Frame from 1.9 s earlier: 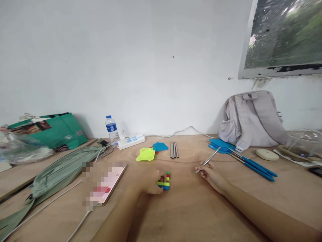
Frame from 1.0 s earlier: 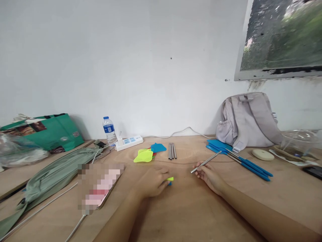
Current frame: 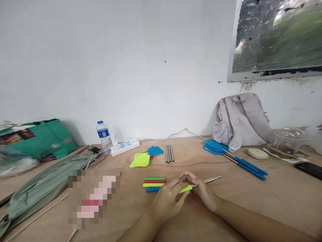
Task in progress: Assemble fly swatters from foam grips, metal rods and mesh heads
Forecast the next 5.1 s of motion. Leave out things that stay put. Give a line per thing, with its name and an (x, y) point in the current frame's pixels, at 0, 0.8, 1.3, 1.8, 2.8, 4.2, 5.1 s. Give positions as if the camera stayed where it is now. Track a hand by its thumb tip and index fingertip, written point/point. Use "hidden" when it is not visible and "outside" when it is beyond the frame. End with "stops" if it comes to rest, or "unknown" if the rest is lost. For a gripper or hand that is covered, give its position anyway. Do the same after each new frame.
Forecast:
telescopic metal rod: (206, 181) (207, 176) (216, 164) (210, 159) (186, 168) (190, 173) (183, 177)
yellow foam grip: (184, 190) (186, 183) (197, 168) (205, 176) (208, 174) (208, 176) (201, 180)
yellow mesh swatter head: (141, 159) (141, 159) (144, 159) (137, 157) (161, 167) (163, 170) (149, 169)
left hand: (187, 192)/(193, 186) (181, 188)/(186, 178) (137, 169)/(142, 156) (134, 163)/(134, 162) (159, 165)/(156, 164) (167, 176)/(157, 162) (166, 177)/(175, 175)
right hand: (191, 181)/(181, 179) (195, 177)/(183, 182) (199, 166)/(200, 167) (200, 165)/(204, 168) (200, 175)/(197, 174) (200, 177)/(201, 181) (191, 180)/(192, 186)

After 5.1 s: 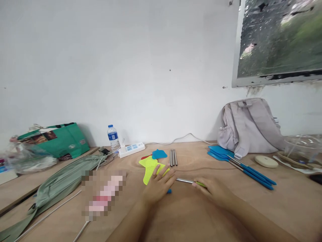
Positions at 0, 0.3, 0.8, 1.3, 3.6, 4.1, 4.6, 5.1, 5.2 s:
telescopic metal rod: (185, 181) (186, 177) (183, 170) (186, 165) (173, 171) (168, 170) (165, 168) (165, 164) (164, 163)
yellow foam grip: (203, 185) (203, 181) (214, 172) hidden (237, 173) (233, 172) (230, 171) stops
yellow mesh swatter head: (153, 171) (152, 170) (137, 165) (128, 162) (89, 170) (79, 169) (83, 168) (90, 158) (91, 157)
left hand: (169, 180)/(178, 179) (168, 177)/(173, 177) (153, 170)/(157, 170) (144, 164)/(149, 160) (119, 164)/(117, 170) (110, 163)/(111, 169) (116, 161)/(115, 167) (137, 159)/(137, 159) (136, 159)/(138, 158)
right hand: (193, 184)/(194, 191) (195, 181)/(195, 184) (209, 172)/(210, 174) (220, 167)/(218, 167) (229, 176)/(226, 173) (230, 176)/(224, 174) (225, 174)/(221, 171) (223, 173)/(218, 169) (223, 172)/(218, 168)

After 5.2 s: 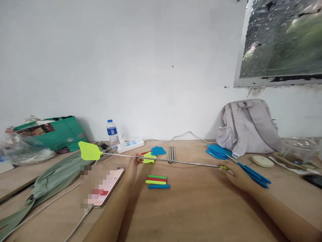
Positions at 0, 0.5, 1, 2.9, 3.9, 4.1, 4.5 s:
telescopic metal rod: (164, 160) (176, 162) (184, 159) (181, 168) (180, 164) (183, 168) (185, 172)
yellow foam grip: (226, 169) (244, 162) (256, 161) hidden (211, 170) (216, 169) (220, 173)
yellow mesh swatter head: (90, 151) (99, 163) (101, 157) (134, 167) (141, 157) (144, 168) (146, 172)
left hand: (135, 155)/(138, 154) (111, 157)/(116, 153) (115, 152)/(119, 152) (129, 167)/(129, 160) (139, 159)/(138, 149) (145, 166)/(145, 158) (152, 167)/(144, 161)
right hand: (221, 171)/(216, 166) (238, 166)/(234, 162) (247, 163)/(251, 160) unknown

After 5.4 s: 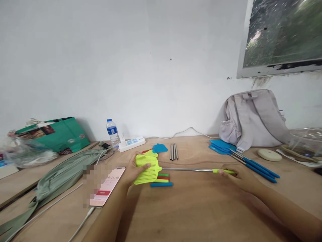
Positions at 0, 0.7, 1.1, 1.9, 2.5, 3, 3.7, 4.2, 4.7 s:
telescopic metal rod: (188, 170) (191, 175) (190, 172) (233, 152) (226, 156) stops
yellow foam grip: hidden (215, 177) (212, 175) (250, 161) (247, 168) stops
yellow mesh swatter head: (147, 169) (163, 173) (161, 171) (216, 142) (211, 145) stops
telescopic metal rod: (177, 151) (177, 151) (177, 151) (177, 151) (177, 151) (177, 151) (203, 158) (207, 181) (206, 180)
blue foam grip: (162, 184) (162, 184) (162, 184) (162, 184) (162, 184) (162, 184) (172, 183) (177, 183) (176, 183)
left hand: (152, 164)/(144, 158) (168, 168)/(158, 161) (154, 160)/(155, 156) (138, 159)/(136, 161) (154, 169)/(156, 169) (160, 180)/(165, 178) (177, 183)/(178, 183) (184, 185)/(185, 181) (186, 185)/(184, 182)

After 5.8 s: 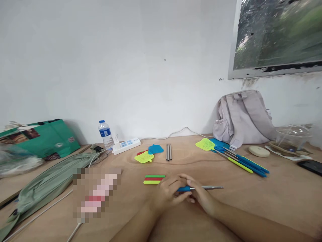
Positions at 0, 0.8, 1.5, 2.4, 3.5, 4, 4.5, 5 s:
telescopic metal rod: (207, 188) (215, 172) (212, 172) (201, 151) (183, 166) (184, 164) (184, 166) (186, 171)
blue foam grip: (184, 190) (188, 167) (186, 169) (203, 176) (199, 174) (201, 173) (202, 169) (204, 173)
blue mesh swatter head: (155, 149) (155, 149) (153, 157) (154, 162) (158, 166) (158, 167) (157, 167) (159, 170)
left hand: (188, 194)/(188, 188) (148, 158)/(152, 150) (152, 161)/(151, 156) (155, 163)/(151, 161) (157, 168)/(155, 158) (157, 168)/(156, 159) (159, 167)/(154, 159) (164, 172)/(157, 162)
right hand: (186, 179)/(177, 178) (194, 171)/(194, 170) (192, 171)/(193, 168) (199, 163)/(200, 172) (196, 177)/(194, 179) (197, 173)/(199, 179) (198, 172)/(195, 171) (198, 173)/(200, 177)

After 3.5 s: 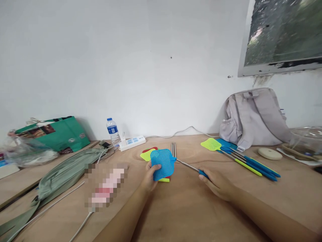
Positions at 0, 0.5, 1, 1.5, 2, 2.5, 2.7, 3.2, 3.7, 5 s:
telescopic metal rod: (188, 165) (189, 164) (189, 166) (191, 171) (189, 173) (186, 171) (187, 171) (188, 164) (192, 162) (187, 163)
blue foam grip: (204, 175) (206, 173) (208, 170) (209, 174) (208, 177) (203, 176) (205, 174) (212, 164) (226, 160) hidden
blue mesh swatter head: (163, 164) (163, 165) (162, 165) (164, 168) (163, 168) (157, 164) (158, 166) (147, 162) (142, 162) (126, 167)
left hand: (161, 166)/(160, 157) (162, 167)/(161, 157) (163, 166)/(159, 157) (169, 171)/(162, 161) (168, 171)/(160, 159) (174, 171)/(178, 166) (173, 172)/(179, 170) (161, 166)/(169, 165) (157, 165)/(163, 164) (173, 166)/(172, 168)
right hand: (200, 177)/(199, 179) (202, 174)/(204, 180) (203, 173)/(200, 171) (203, 173)/(205, 177) (201, 176)/(201, 182) (197, 173)/(196, 178) (198, 173)/(200, 181) (208, 166)/(208, 166) (222, 162)/(221, 162) (216, 162)/(217, 166)

